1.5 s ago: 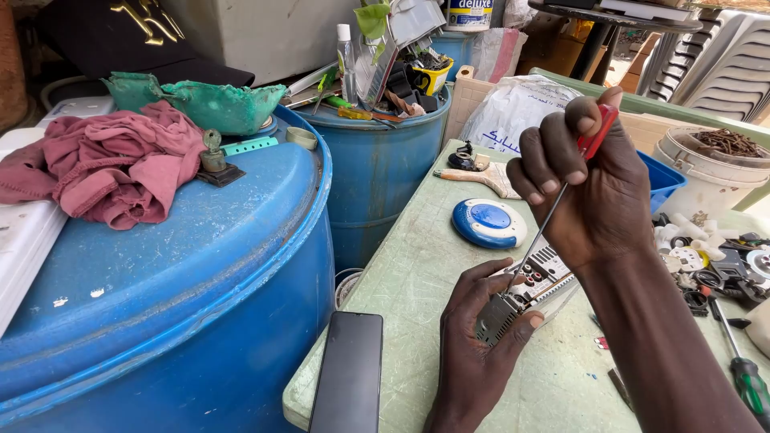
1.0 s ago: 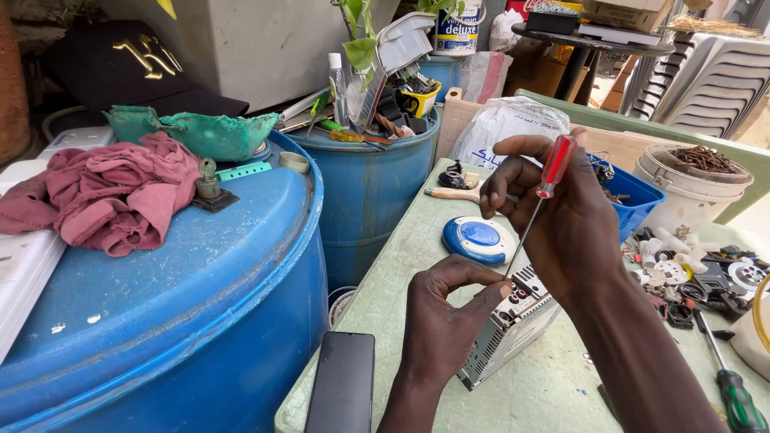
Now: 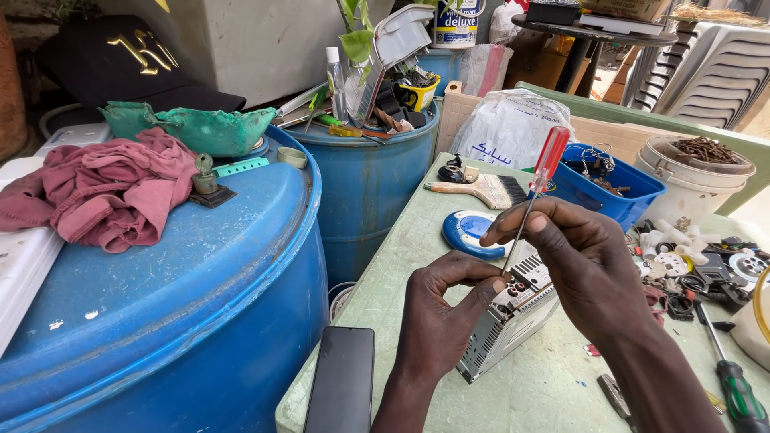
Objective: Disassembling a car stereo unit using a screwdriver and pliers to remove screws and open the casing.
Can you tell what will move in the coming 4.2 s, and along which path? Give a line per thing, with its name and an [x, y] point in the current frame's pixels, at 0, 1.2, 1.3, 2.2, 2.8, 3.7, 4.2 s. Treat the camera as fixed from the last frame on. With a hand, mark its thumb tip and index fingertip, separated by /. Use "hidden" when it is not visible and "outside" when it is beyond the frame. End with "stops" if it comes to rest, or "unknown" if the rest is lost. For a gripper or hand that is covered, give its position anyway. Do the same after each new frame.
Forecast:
red-handled screwdriver: [534, 197] [529, 194] [528, 195] [535, 194] outside outside [646, 344]
purple pry tool: hidden hidden hidden hidden [658, 404] [658, 404] [635, 346]
clear-handled screwdriver: hidden hidden hidden hidden [688, 411] [688, 411] [647, 346]
left hand: [505, 279]/[508, 274] [497, 284]/[504, 279] [497, 284]/[502, 278] [487, 300]/[495, 302] [639, 341]/[655, 342] [614, 333]/[624, 335] [628, 313]/[638, 317]
right hand: [526, 218]/[497, 233] [513, 231]/[516, 220] [510, 236]/[515, 231] [516, 232]/[493, 244] outside outside/[757, 389] [633, 362]/[650, 371]

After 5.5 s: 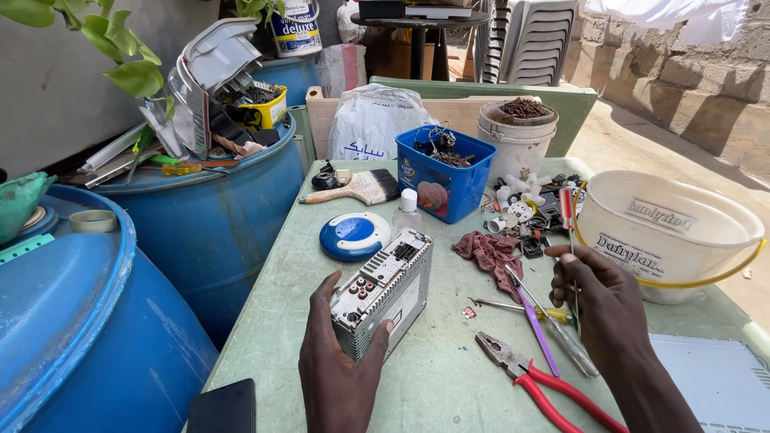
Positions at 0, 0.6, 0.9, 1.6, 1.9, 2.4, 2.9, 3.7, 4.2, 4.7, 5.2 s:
red-handled screwdriver: [571, 244] [593, 258] [591, 283] [605, 321] [619, 352] [677, 380] [622, 266] [506, 204] [490, 204] [483, 195] [460, 189]
silver car stereo unit: [383, 295] [381, 302] [385, 301] [425, 338] [424, 347] [429, 341] [404, 318] [400, 314] [397, 314] [394, 310] [391, 307]
left hand: [387, 328]/[338, 274] [376, 319]/[335, 264] [385, 303]/[345, 250] [435, 369]/[429, 318] [439, 390]/[433, 329] [425, 377]/[426, 315] [412, 337]/[410, 280] [411, 328]/[406, 270] [409, 321]/[405, 269] [404, 314]/[402, 259] [408, 304]/[404, 252]
right hand: [563, 260]/[545, 254] [573, 277]/[554, 282] [579, 280]/[553, 291] [590, 322]/[566, 326] [604, 349]/[576, 360] [652, 351]/[603, 355] [649, 203]/[592, 231] [553, 121]/[499, 188] [518, 127]/[479, 165] [520, 123]/[466, 150] [489, 113]/[441, 120]

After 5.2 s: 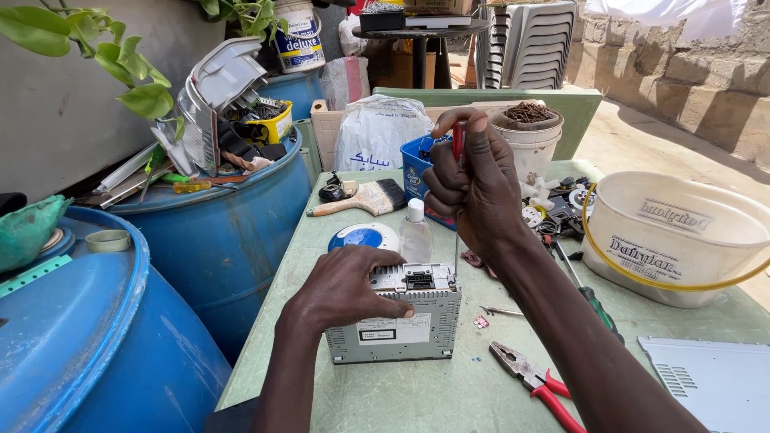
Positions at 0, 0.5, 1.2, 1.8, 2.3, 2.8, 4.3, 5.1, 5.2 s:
red-handled screwdriver: [457, 195] [469, 186] [476, 188] [480, 186] [470, 189] [456, 183] [467, 188] [457, 186] [448, 187]
left hand: [412, 313]/[406, 260] [410, 311]/[405, 258] [410, 311]/[405, 259] [410, 312]/[405, 260] [409, 310]/[405, 260] [441, 263]/[447, 234] [471, 241]/[466, 248] [463, 242]/[466, 241] [464, 239]/[459, 246]
right hand: [482, 119]/[435, 128] [487, 114]/[468, 103] [505, 114]/[480, 122] [511, 118]/[482, 122] [486, 115]/[465, 112] [472, 109]/[433, 118] [438, 196]/[442, 195] [454, 186]/[434, 198] [444, 199]/[434, 197]

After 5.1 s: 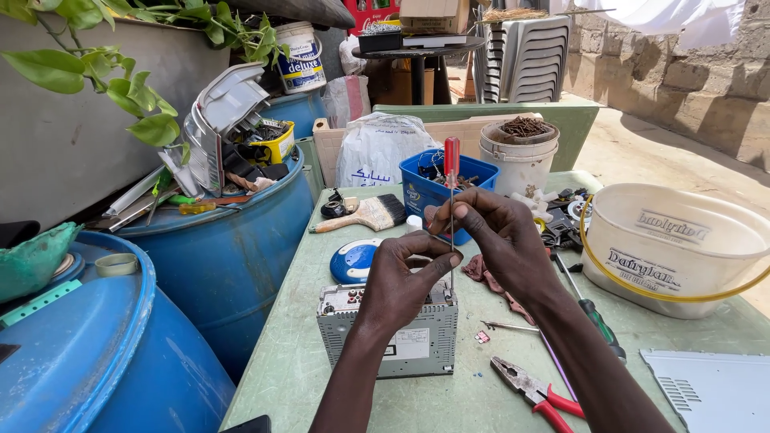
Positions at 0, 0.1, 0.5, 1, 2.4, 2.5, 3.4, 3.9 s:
red-handled screwdriver: [452, 202] [444, 203] [456, 200] [452, 200] [453, 194] [450, 194] [430, 194] [437, 195]
right hand: [449, 202]/[431, 214] [440, 214]/[431, 213] [450, 203]/[432, 211] [453, 206]/[436, 218] [456, 282]/[451, 299] stops

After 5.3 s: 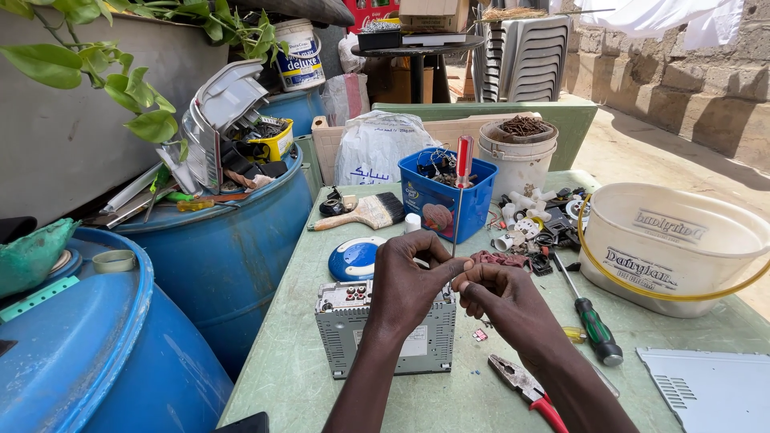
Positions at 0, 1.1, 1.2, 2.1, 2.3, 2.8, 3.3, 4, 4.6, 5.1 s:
red-handled screwdriver: [460, 202] [401, 190] [379, 194] [531, 249] [515, 302] [493, 319] stops
left hand: [472, 258]/[453, 272] [443, 236]/[435, 253] [439, 232]/[430, 252] [547, 344]/[534, 355] [465, 356]/[475, 353] [315, 333]/[306, 309] [308, 333]/[307, 301] [313, 334]/[327, 308] [320, 337]/[331, 313] [309, 344]/[292, 305]
right hand: [460, 288]/[449, 295] [463, 269]/[461, 268] [473, 261]/[473, 262] [516, 266]/[512, 306] [516, 311]/[541, 331] [475, 319]/[474, 296] [448, 317]/[448, 309] [446, 309]/[446, 293] [447, 311]/[447, 306] [418, 320]/[420, 278]

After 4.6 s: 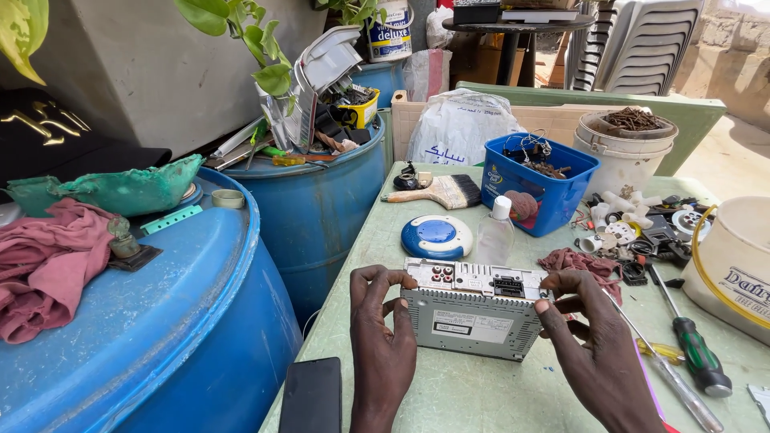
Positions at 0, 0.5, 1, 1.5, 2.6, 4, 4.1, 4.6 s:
silver car stereo unit: [473, 309] [471, 309] [506, 341] [515, 352] [491, 356] [484, 353] [488, 344] [484, 350]
left hand: [404, 302]/[419, 281] [396, 306]/[383, 267] [408, 332]/[433, 318] [422, 340]/[444, 327] [404, 335]/[420, 321] [406, 323]/[423, 334] [409, 314]/[423, 325] [496, 383]/[447, 283]
right hand: [541, 301]/[540, 297] [507, 305]/[512, 263] [554, 288]/[555, 297] [556, 303]/[553, 319] [540, 314]/[517, 329] [574, 344]/[535, 321] [574, 377]/[539, 328] [563, 368]/[531, 318]

